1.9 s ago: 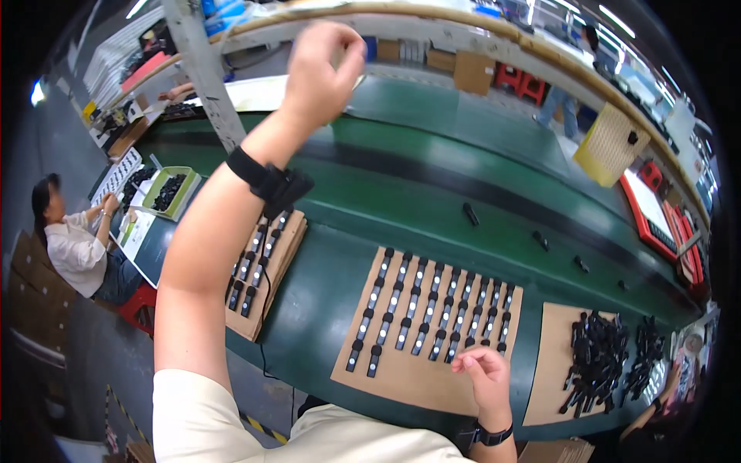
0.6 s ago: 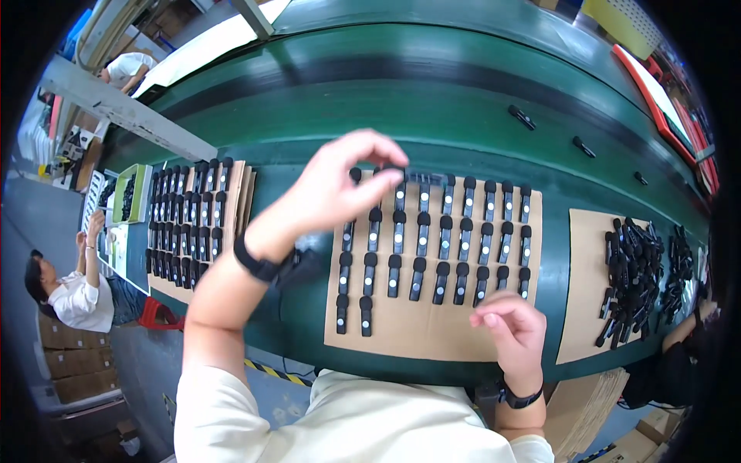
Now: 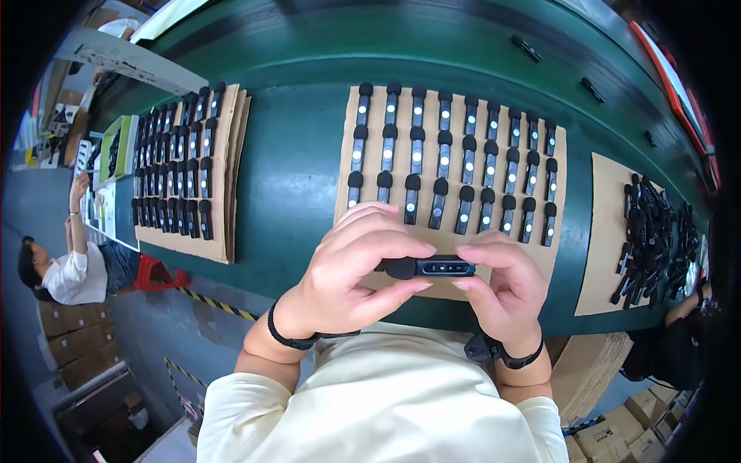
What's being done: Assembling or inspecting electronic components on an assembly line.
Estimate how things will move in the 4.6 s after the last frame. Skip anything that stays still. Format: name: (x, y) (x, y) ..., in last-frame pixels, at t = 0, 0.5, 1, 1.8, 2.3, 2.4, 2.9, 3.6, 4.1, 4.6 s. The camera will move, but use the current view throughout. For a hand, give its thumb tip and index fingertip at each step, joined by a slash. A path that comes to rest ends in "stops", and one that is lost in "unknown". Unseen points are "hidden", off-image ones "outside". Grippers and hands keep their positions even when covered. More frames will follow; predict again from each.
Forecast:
black wireless microphone with foam tip: (431, 267) (422, 277) (416, 264) (408, 243) stops
black wireless microphone with foam tip: (527, 49) (527, 49) (527, 49) (527, 49) (527, 49) (527, 49) (527, 49) (429, 124) (434, 277) (429, 287)
black wireless microphone with foam tip: (593, 90) (593, 90) (593, 90) (593, 90) (593, 90) (593, 90) (519, 58) (574, 165) (503, 295) (498, 307)
left hand: (421, 281)/(422, 252) (418, 288)/(419, 266) (382, 273)/(379, 248) (376, 275)/(387, 261) (322, 134)/(323, 109) (327, 82)/(328, 63) (400, 22)/(407, 12) (410, 128)/(410, 101) (425, 293)/(426, 266) (424, 300)/(428, 274)
right hand: (449, 278)/(460, 247) (440, 290)/(452, 256) (429, 279)/(429, 261) (415, 281)/(407, 268) (545, 202)/(547, 178) (571, 156)/(571, 136) (532, 65)/(526, 49) (562, 180)/(558, 166) (451, 291)/(458, 264) (447, 296)/(455, 270)

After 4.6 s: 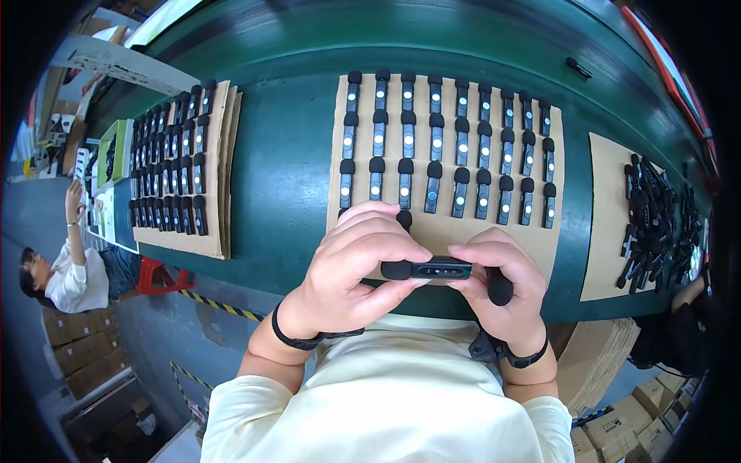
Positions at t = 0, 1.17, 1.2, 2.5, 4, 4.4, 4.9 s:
black wireless microphone with foam tip: (426, 270) (426, 248) (426, 248) (427, 237) stops
black wireless microphone with foam tip: (498, 284) (439, 295) (439, 296) (425, 273) (452, 244) stops
left hand: (422, 283)/(423, 255) (368, 247)/(367, 226) (368, 247)/(368, 227) (416, 293)/(412, 256) (365, 248)/(368, 228) (319, 176)/(318, 157) (388, 19)/(385, 13)
right hand: (446, 279)/(452, 249) (438, 282)/(431, 265) (437, 281)/(430, 265) (445, 286)/(450, 258) (459, 277)/(455, 267) (455, 275)/(451, 262) (523, 257)/(529, 235)

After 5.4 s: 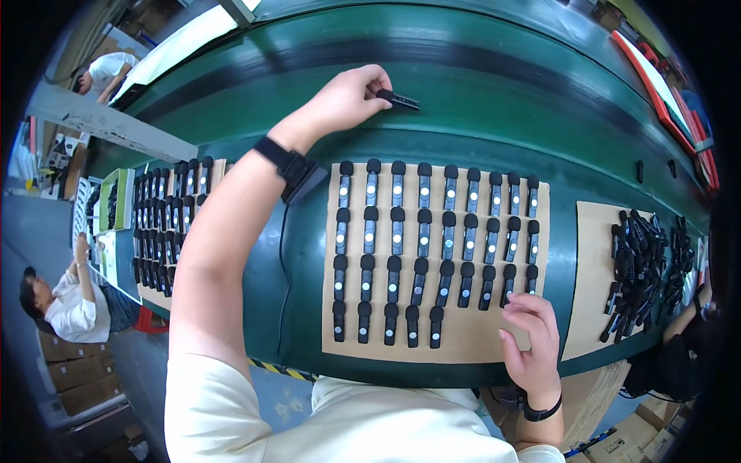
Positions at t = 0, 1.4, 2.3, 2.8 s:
black wireless microphone with foam tip: (398, 100) (423, 388) (467, 342) (509, 455)
left hand: (385, 107)/(381, 95) (407, 386)/(405, 362) (410, 372)/(416, 367) (596, 333)/(602, 303)
right hand: (502, 330)/(508, 315) (416, 375)/(427, 360) (468, 351)/(464, 344) (567, 313)/(579, 303)

